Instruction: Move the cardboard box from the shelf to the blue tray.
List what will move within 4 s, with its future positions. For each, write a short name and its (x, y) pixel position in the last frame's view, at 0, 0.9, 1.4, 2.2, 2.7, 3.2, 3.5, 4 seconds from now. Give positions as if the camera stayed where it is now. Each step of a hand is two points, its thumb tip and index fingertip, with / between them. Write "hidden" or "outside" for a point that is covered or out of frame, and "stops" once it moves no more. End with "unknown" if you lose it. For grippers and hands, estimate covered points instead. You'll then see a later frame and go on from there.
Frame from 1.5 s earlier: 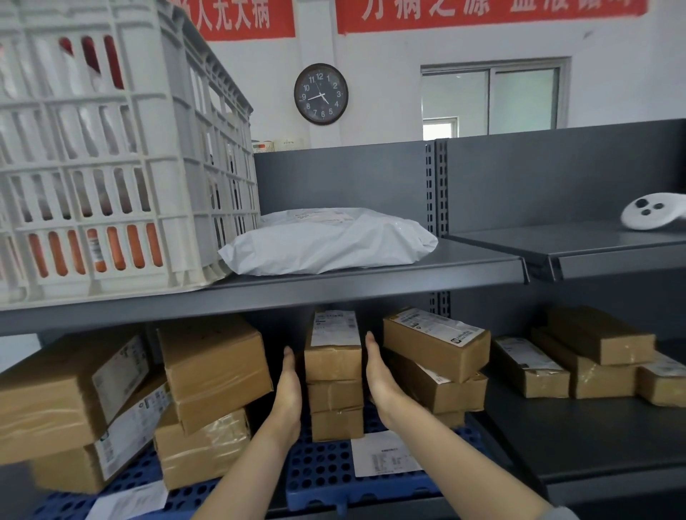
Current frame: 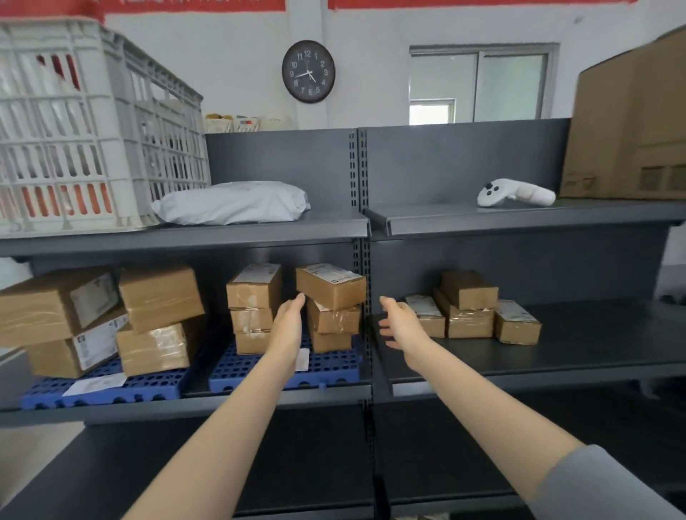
small cardboard box with white label: (331, 285) (331, 283) (327, 284) (316, 283) (313, 281) (316, 279) (322, 280) (325, 281)
left hand: (301, 293)/(292, 297) (329, 300)/(312, 279) (329, 308)/(308, 281) (325, 314)/(317, 301) (311, 312)/(293, 285) (321, 310)/(304, 275) (321, 310)/(308, 274) (325, 310)/(300, 277)
right hand: (383, 297)/(383, 306) (351, 304)/(359, 286) (353, 318)/(358, 293) (338, 320)/(338, 304) (332, 307)/(346, 274) (320, 308)/(330, 270) (326, 310)/(339, 271) (327, 310)/(341, 275)

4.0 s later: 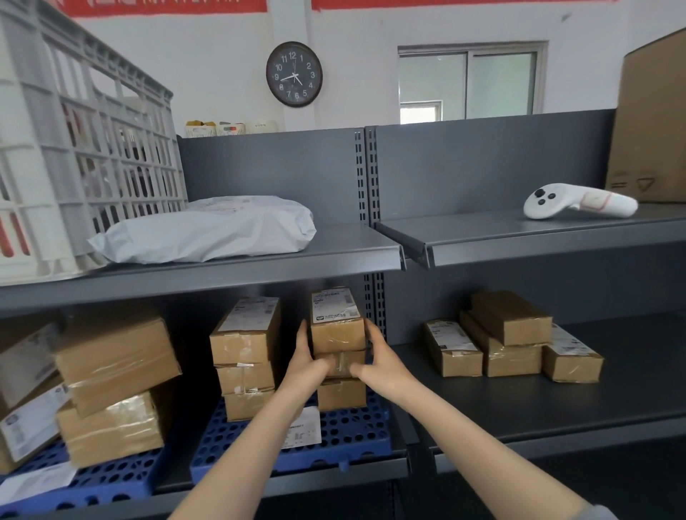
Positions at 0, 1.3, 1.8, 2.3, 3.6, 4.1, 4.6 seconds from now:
large taped cardboard box: (24, 362) (24, 362) (24, 362) (24, 362) (44, 353) (66, 351) (63, 351)
large cardboard box with side label: (28, 427) (28, 427) (28, 427) (28, 427) (23, 433) (50, 432) (48, 432)
left hand: (341, 362)/(305, 317) (241, 476)/(221, 411) outside outside outside outside outside
right hand: (344, 365)/(359, 314) (340, 437)/(339, 368) outside/(6, 430) outside outside/(4, 371) outside/(32, 371) outside/(30, 376)

